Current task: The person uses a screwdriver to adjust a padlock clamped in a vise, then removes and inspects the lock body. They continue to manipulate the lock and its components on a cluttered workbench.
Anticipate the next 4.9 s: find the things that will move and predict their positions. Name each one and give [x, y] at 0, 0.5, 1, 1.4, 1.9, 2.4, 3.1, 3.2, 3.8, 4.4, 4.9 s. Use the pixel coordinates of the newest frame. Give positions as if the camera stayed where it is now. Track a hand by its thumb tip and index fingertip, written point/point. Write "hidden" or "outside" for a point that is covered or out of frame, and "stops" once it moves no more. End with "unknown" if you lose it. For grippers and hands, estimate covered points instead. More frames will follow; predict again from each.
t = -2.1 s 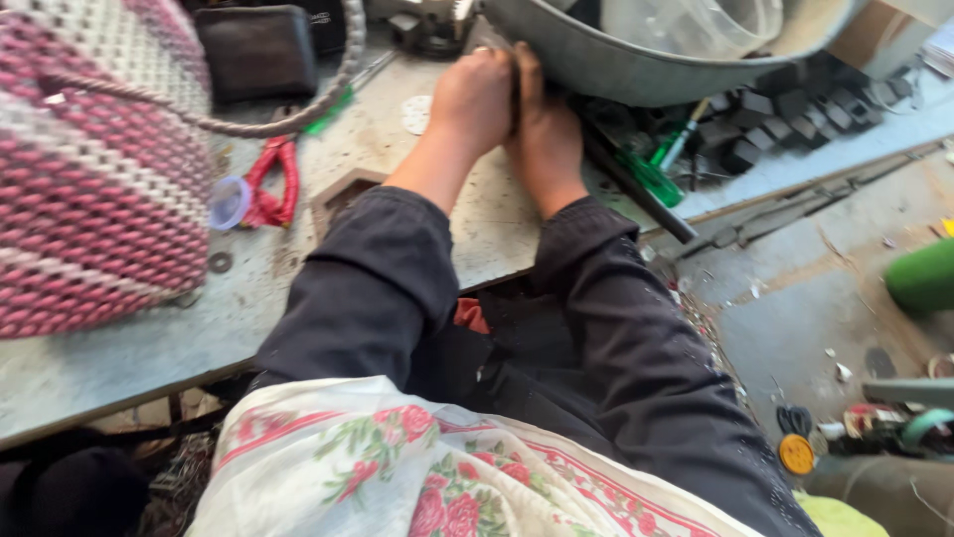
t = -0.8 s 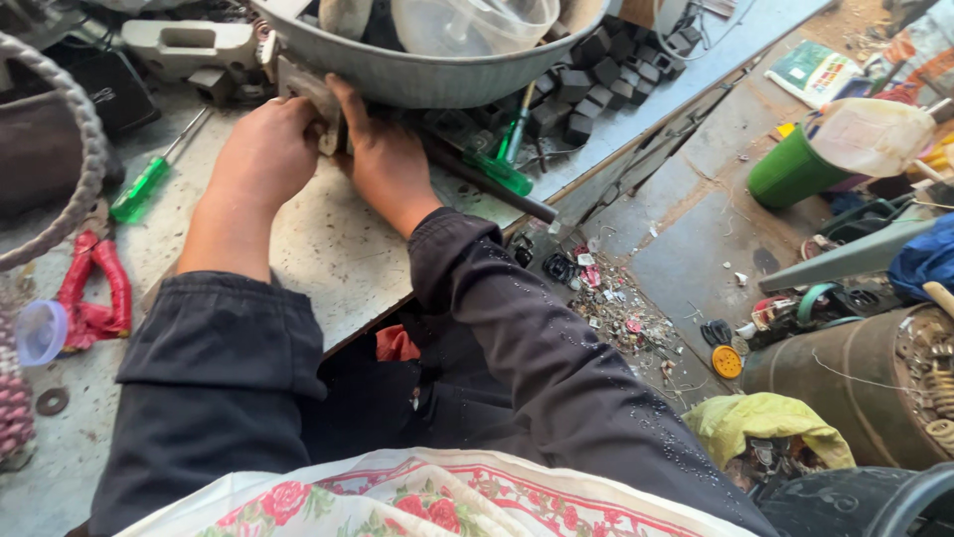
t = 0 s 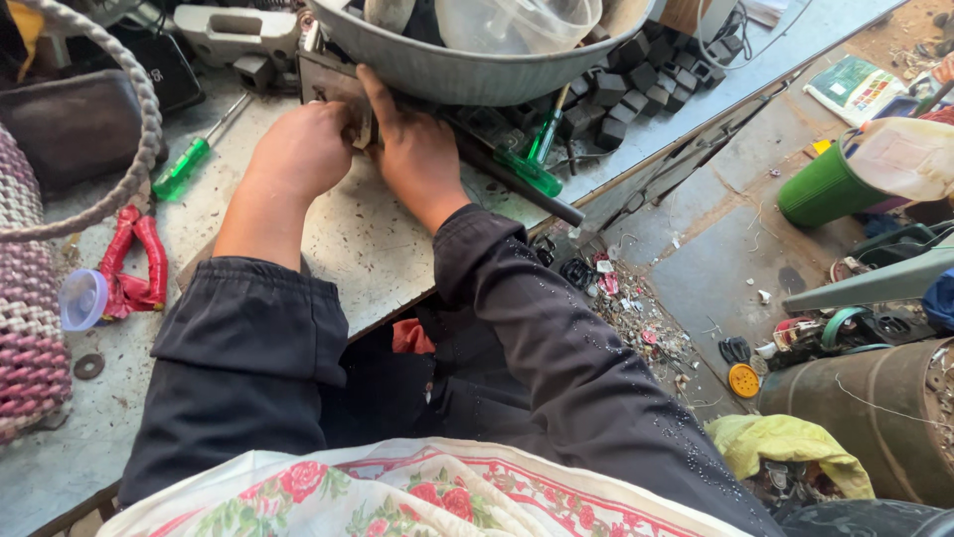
square metal lock body: [338, 98] [352, 90] [354, 87] [363, 87] [369, 89] [365, 80] [383, 103] [383, 104] [366, 92] [360, 92] [356, 97]
left hand: [335, 141]/[344, 133] [353, 131]/[354, 128] [351, 125]/[358, 120] [351, 120]/[357, 115] [368, 113]/[358, 113] [364, 121]/[363, 123] [376, 96]/[373, 87] [371, 83]/[372, 74] [319, 89]/[325, 72] [338, 112]/[329, 106] [334, 98]/[330, 87]
right hand: [373, 144]/[367, 66] [366, 142]/[346, 75] [380, 131]/[352, 85] [381, 141]/[374, 126] [403, 106]/[410, 97] [362, 89]/[401, 84] [406, 66]/[406, 116] [412, 64]/[403, 119] [368, 112]/[401, 105] [359, 99]/[399, 114] [374, 96]/[410, 117]

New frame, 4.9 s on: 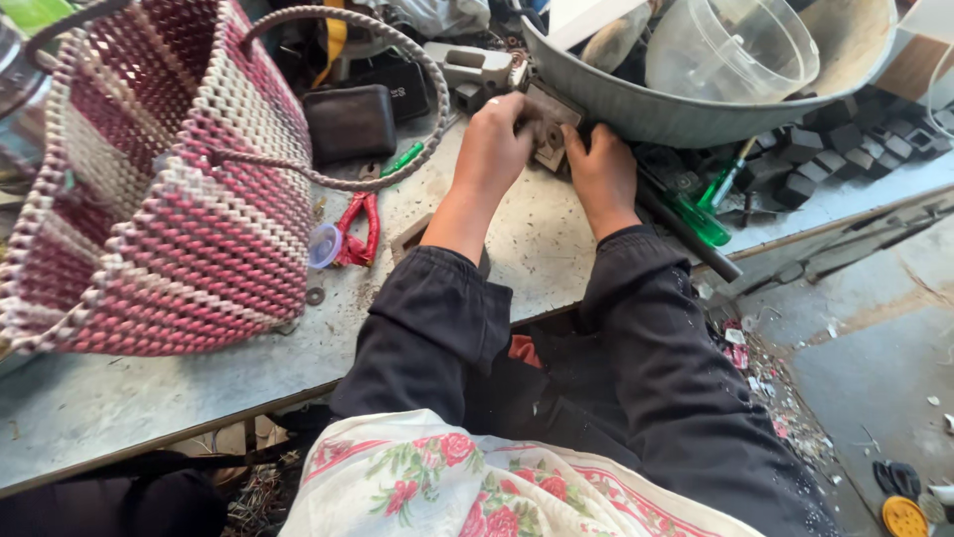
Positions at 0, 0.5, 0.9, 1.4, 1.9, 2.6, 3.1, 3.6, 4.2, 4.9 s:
square metal lock body: [549, 127] [548, 119] [540, 121] [536, 119] [536, 113] [528, 121] [538, 119] [540, 121] [535, 123] [548, 113]
left hand: [535, 125]/[533, 115] [551, 144]/[538, 128] [525, 131]/[531, 123] [524, 166]/[532, 154] [540, 149]/[542, 131] [517, 154]/[496, 137] [514, 146]/[505, 131] [527, 156]/[510, 143] [529, 162]/[516, 139] [550, 135]/[531, 125]
right hand: [562, 128]/[587, 150] [557, 130]/[585, 150] [552, 130]/[573, 138] [546, 128]/[563, 142] [538, 130]/[532, 142] [564, 141]/[555, 133] [552, 135]/[578, 140] [532, 129]/[568, 131] [531, 131]/[564, 138] [544, 125]/[569, 136]

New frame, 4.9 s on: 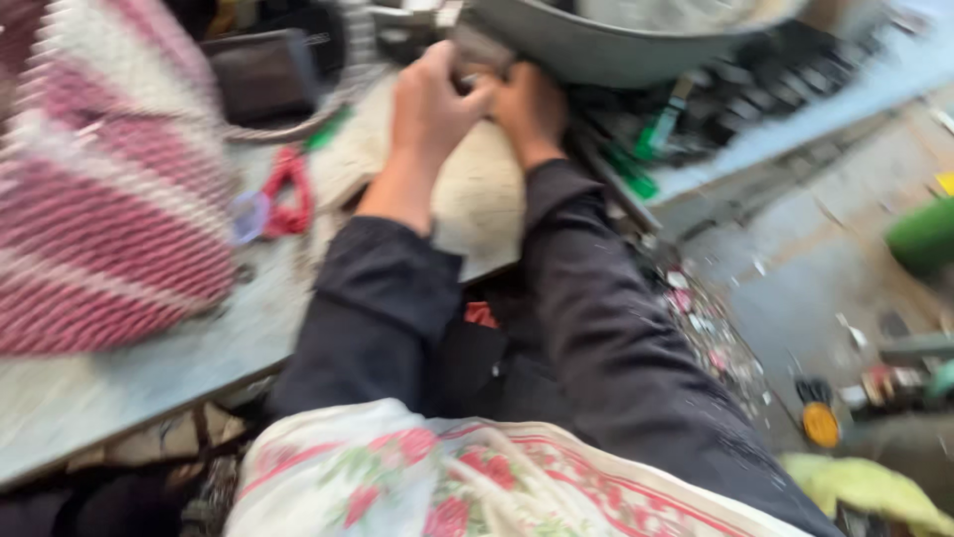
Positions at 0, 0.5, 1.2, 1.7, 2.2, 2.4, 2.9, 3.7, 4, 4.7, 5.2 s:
square metal lock body: [480, 57] [506, 76] [485, 61] [482, 60] [467, 75] [468, 73] [461, 71] [464, 70] stops
left hand: [483, 79]/[462, 69] [510, 67]/[502, 48] [461, 96]/[455, 89] [473, 102]/[450, 85] [462, 117]/[437, 101] [464, 123]/[418, 85] [443, 111]/[430, 79] [450, 93]/[433, 74] [452, 94]/[437, 71] [435, 79]/[435, 70] [435, 89]/[432, 86]
right hand: [477, 71]/[504, 84] [536, 37]/[514, 85] [490, 73]/[524, 86] [478, 83]/[513, 82] [470, 90]/[502, 94] stops

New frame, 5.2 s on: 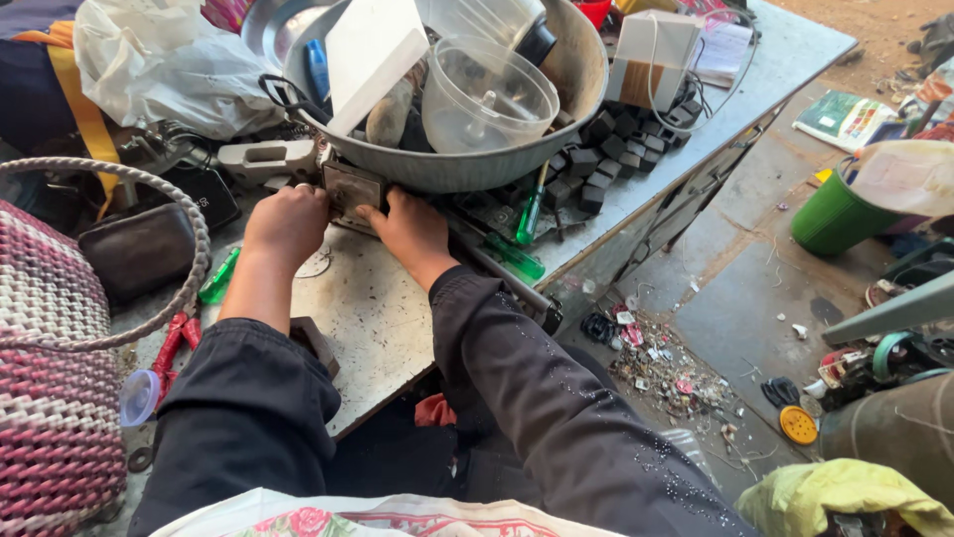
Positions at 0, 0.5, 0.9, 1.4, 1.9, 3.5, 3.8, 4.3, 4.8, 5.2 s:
square metal lock body: [353, 197] [368, 184] [367, 181] [366, 183] [369, 182] [372, 201] [372, 201] [393, 177] [420, 184] [414, 183]
left hand: [327, 217]/[324, 214] [371, 217]/[354, 205] [375, 215]/[359, 206] [377, 228]/[356, 210] [380, 230]/[357, 213] [329, 188]/[301, 161] [358, 172]/[335, 159] [359, 148]/[361, 134] [408, 169]/[400, 161] [411, 171]/[390, 163]
right hand: [357, 210]/[389, 207] [370, 196]/[407, 193] [370, 197]/[403, 188] [370, 205]/[403, 192] [372, 205]/[406, 193] [800, 469]/[815, 441] [590, 309]/[586, 284] [411, 178]/[395, 168] [431, 166]/[410, 148] [422, 170]/[401, 149]

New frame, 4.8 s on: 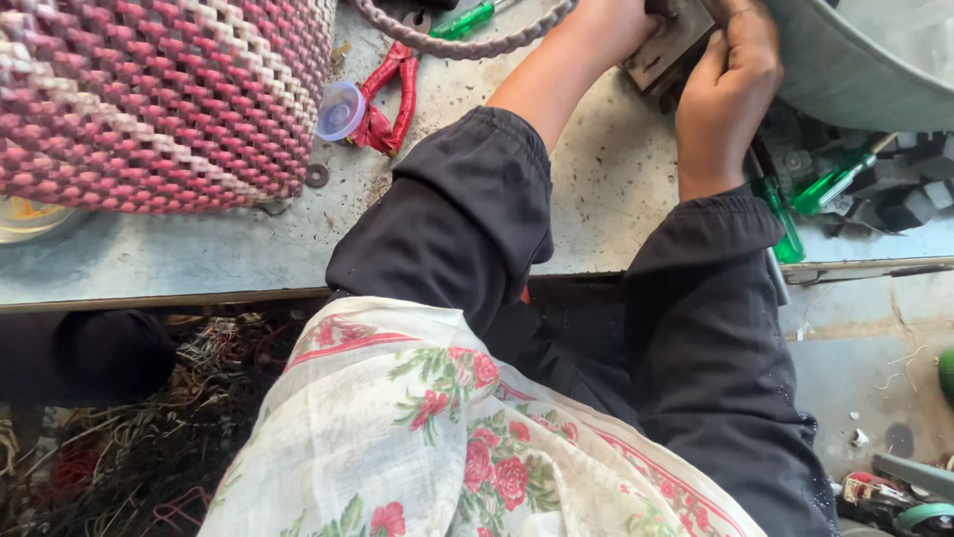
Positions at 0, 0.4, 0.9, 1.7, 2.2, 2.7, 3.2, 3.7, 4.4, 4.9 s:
square metal lock body: [671, 48] [666, 42] [670, 37] [668, 40] [666, 37] [658, 33] [659, 19] [658, 23] [639, 56] outside
left hand: [674, 19]/[671, 2] [676, 24]/outside [660, 36]/[662, 16] [650, 25]/[661, 29] [655, 35]/[657, 31] outside [644, 35]/[643, 24] [653, 31]/[651, 27] [685, 30]/[673, 37] [539, 49]/[529, 27]
right hand: [724, 36]/outside [713, 34]/outside [725, 32]/outside [715, 69]/[707, 48] [682, 74]/[688, 63] [637, 51]/[676, 68] [657, 56]/[674, 77] [677, 64]/[666, 72] [691, 47]/[696, 22] [831, 324]/[844, 318]

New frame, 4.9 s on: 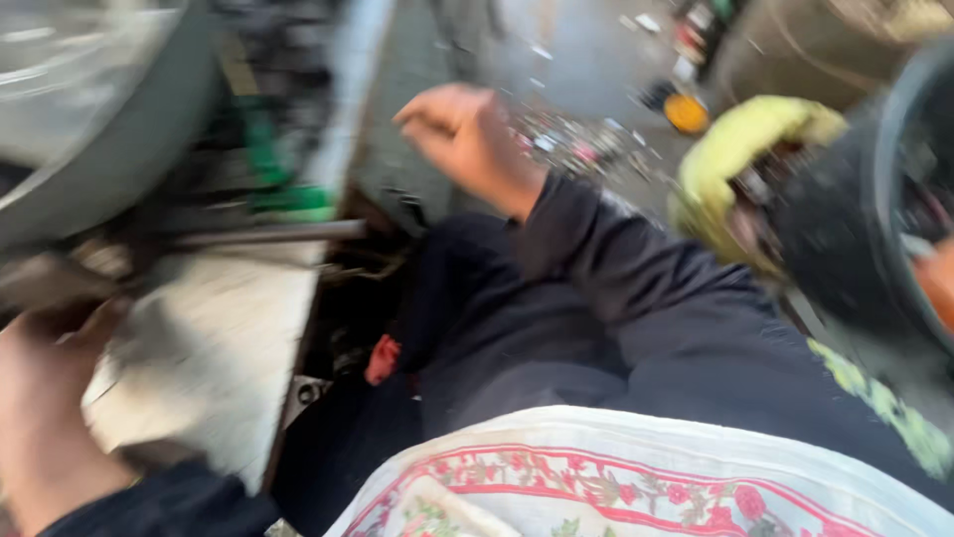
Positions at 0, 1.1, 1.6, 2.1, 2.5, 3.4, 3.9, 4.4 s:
square metal lock body: [60, 283] hidden hidden [83, 253] [13, 269] stops
hexagonal metal dish: [157, 455] [157, 455] [157, 455] [157, 455] [157, 455] [157, 455] [186, 416] [185, 337]
left hand: [118, 312]/[96, 314] [96, 255]/[99, 250] [31, 272]/[28, 255] [66, 206]/[40, 189] [100, 304]/[114, 278] [105, 447]/[11, 457] [99, 504]/[61, 484] outside
right hand: [425, 134]/[420, 122] [59, 261]/outside unknown

